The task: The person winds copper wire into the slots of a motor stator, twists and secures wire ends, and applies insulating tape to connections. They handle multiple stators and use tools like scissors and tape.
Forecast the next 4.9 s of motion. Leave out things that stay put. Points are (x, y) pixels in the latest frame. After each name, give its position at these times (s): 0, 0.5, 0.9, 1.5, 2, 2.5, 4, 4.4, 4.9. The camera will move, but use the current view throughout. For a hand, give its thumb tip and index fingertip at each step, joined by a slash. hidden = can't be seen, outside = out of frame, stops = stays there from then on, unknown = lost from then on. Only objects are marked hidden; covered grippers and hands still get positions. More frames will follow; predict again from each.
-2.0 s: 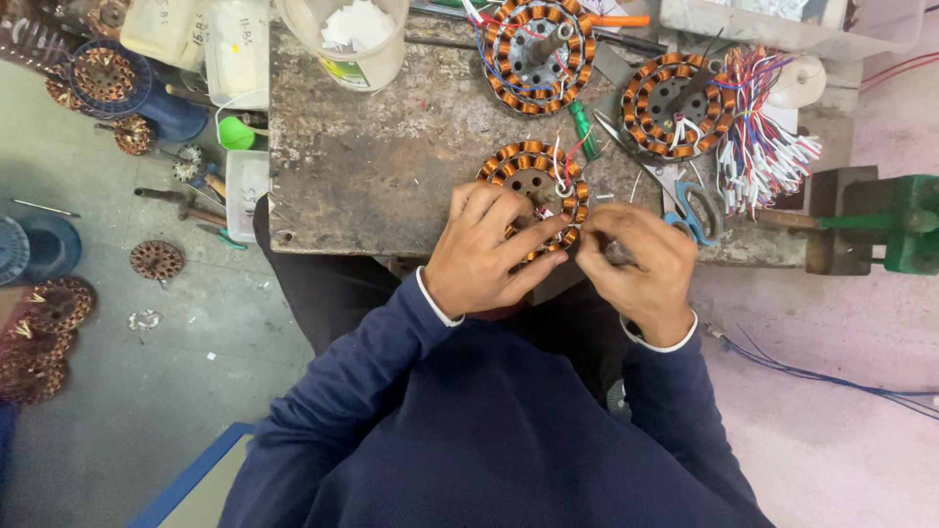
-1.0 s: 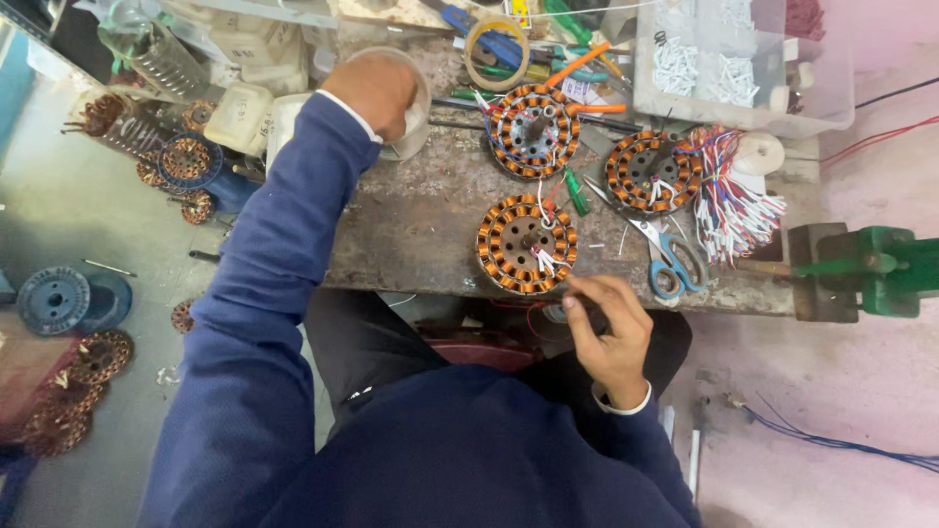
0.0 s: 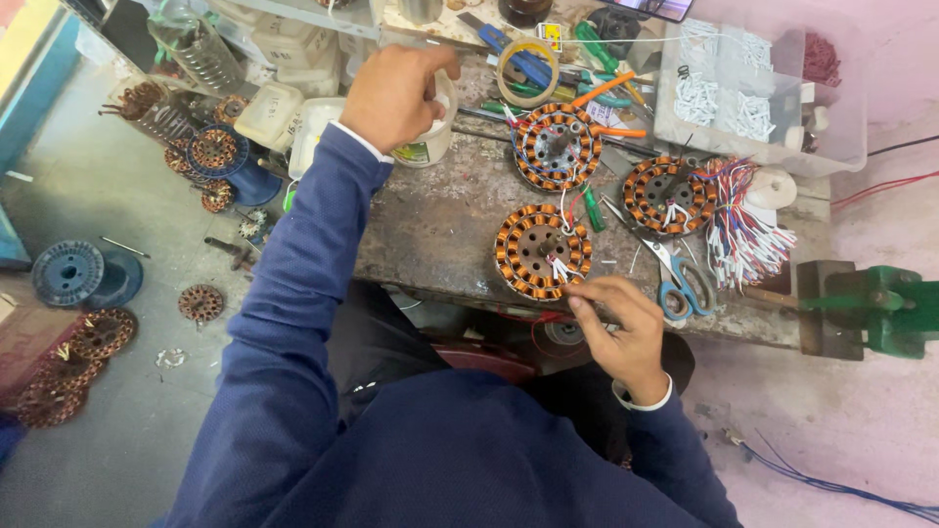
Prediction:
small white insulation piece: hidden hidden (488, 221) (544, 327) (544, 339) hidden hidden hidden hidden
left hand: (441, 107)/(445, 83) (442, 95)/(425, 81) (471, 222)/(477, 213) (532, 341)/(541, 315) (532, 342)/(540, 329) (534, 336)/(540, 323) (542, 288)/(552, 275) (537, 299)/(557, 278) (538, 300)/(557, 274)
right hand: (575, 298)/(574, 286) (595, 317)/(596, 304) (606, 334)/(615, 319) (547, 339)/(555, 328) (545, 347)/(555, 325) (543, 335)/(555, 327) (567, 295)/(571, 291) stops

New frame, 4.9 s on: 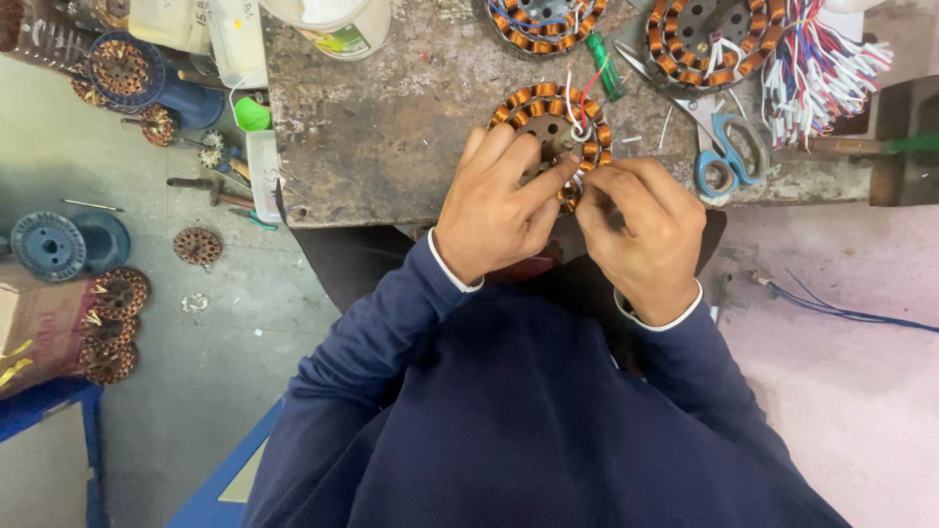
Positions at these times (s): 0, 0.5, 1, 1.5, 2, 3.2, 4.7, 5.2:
copper-wound stator with dark hub and red, white and black leads: (549, 145) (552, 140) (550, 138) (550, 142) (553, 139) (567, 147) (506, 155) (564, 232)
left hand: (555, 196)/(578, 159) (558, 188)/(577, 154) (557, 188)/(576, 154) (555, 190)/(575, 156) (556, 192)/(577, 161) (579, 150)/(564, 114) (407, 110)/(470, 140) (548, 218)/(558, 218)
right hand: (590, 185)/(593, 176) (588, 185)/(590, 173) (589, 184)/(588, 168) (604, 200)/(589, 171) (597, 196)/(592, 178) (599, 215)/(614, 188) (613, 165)/(627, 150) (598, 241)/(628, 257)

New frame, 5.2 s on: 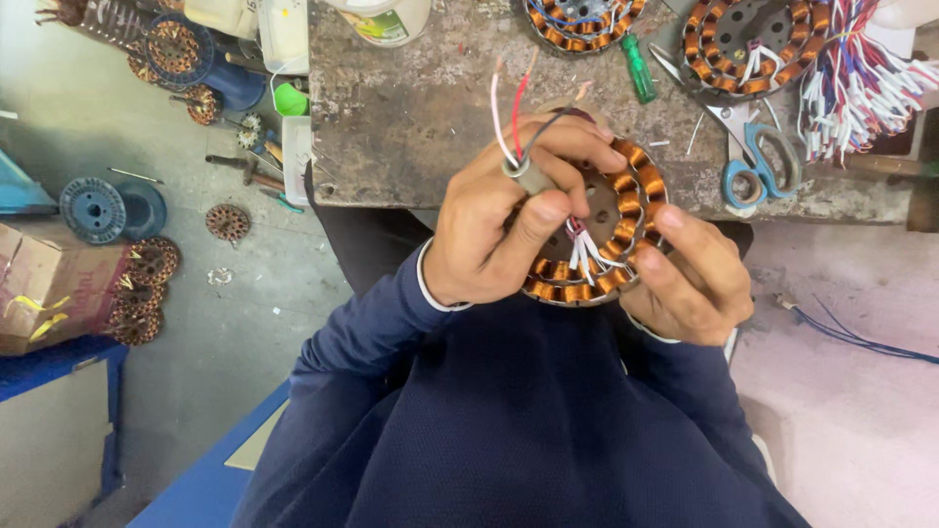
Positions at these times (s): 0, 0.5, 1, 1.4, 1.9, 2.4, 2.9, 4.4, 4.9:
copper-wound stator with dark hub and red, white and black leads: (581, 219) (582, 242) (570, 216) (523, 176) (388, 102) (391, 89) stops
copper-wound stator with silver hub and red and blue leads: (582, 7) (582, 7) (582, 7) (582, 7) (582, 7) outside (598, 38) (585, 141) (603, 133)
left hand: (567, 198)/(577, 203) (599, 265)/(576, 236) (606, 237)/(577, 220) (528, 158)/(511, 161) (407, 100)/(385, 90) (413, 113)/(362, 66) (531, 204)/(476, 150) (590, 77)/(573, 56) (654, 142)/(647, 132)
right hand: (614, 236)/(644, 252) (621, 261)/(628, 274) (612, 237)/(627, 245) (604, 191)/(620, 187) (606, 148)/(626, 116) outside outside/(654, 11) (641, 114)/(644, 68) (662, 145)/(673, 90)

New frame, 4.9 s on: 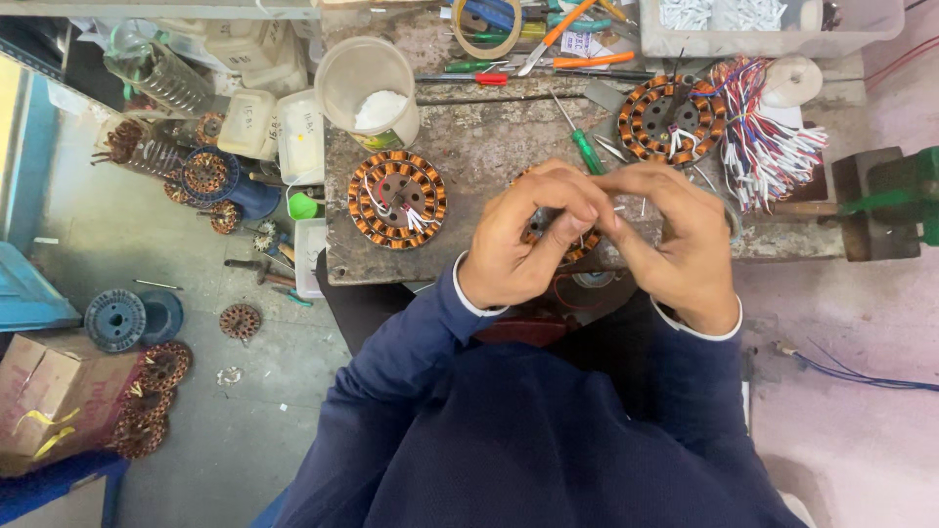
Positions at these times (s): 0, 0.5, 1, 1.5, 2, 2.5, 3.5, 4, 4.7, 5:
left hand: (591, 216)/(584, 209) (595, 235)/(589, 192) (612, 246)/(607, 214) (600, 243)/(589, 198) (583, 246)/(586, 217) (595, 238)/(578, 223) (511, 209)/(454, 160) (538, 237)/(553, 220) (526, 248)/(549, 230) (534, 247)/(549, 228)
right hand: (606, 219)/(603, 181) (616, 233)/(621, 227) (620, 209)/(644, 207) (614, 202)/(643, 199) (623, 192)/(648, 193) (578, 202)/(600, 194) (529, 280)/(582, 189) (563, 242)/(569, 230) stops

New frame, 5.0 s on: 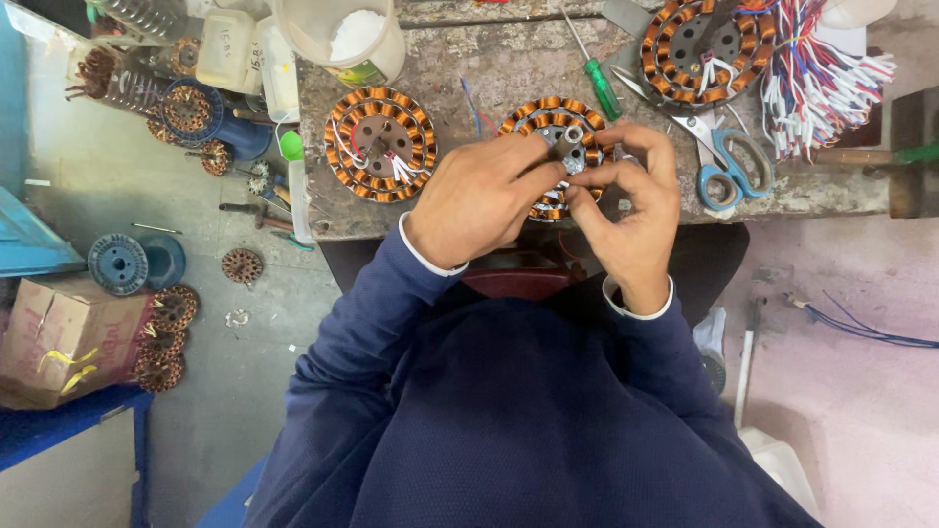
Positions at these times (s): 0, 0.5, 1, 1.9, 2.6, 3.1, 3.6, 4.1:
left hand: (538, 195)/(556, 174) (539, 196)/(560, 167) (549, 201)/(563, 176) (552, 200)/(578, 170) (520, 182)/(531, 159) (533, 200)/(542, 177) (522, 196)/(540, 170) (529, 204)/(548, 178)
right hand: (572, 191)/(579, 178) (570, 194)/(578, 180) (574, 193)/(579, 178) (570, 195)/(575, 174) (565, 208)/(572, 192) (558, 199)/(566, 187) stops

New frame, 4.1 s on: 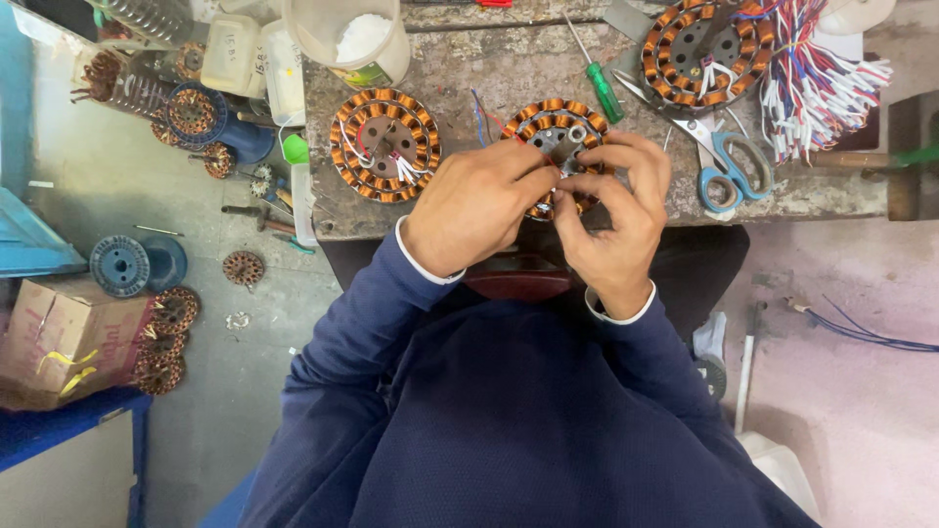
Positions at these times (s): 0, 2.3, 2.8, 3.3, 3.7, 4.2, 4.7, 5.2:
left hand: (533, 202)/(553, 177) (492, 203)/(512, 182) (489, 204)/(503, 184) (501, 205)/(516, 184) (519, 210)/(531, 190) (533, 214)/(546, 197) (552, 180)/(539, 189) (562, 177)/(546, 140)

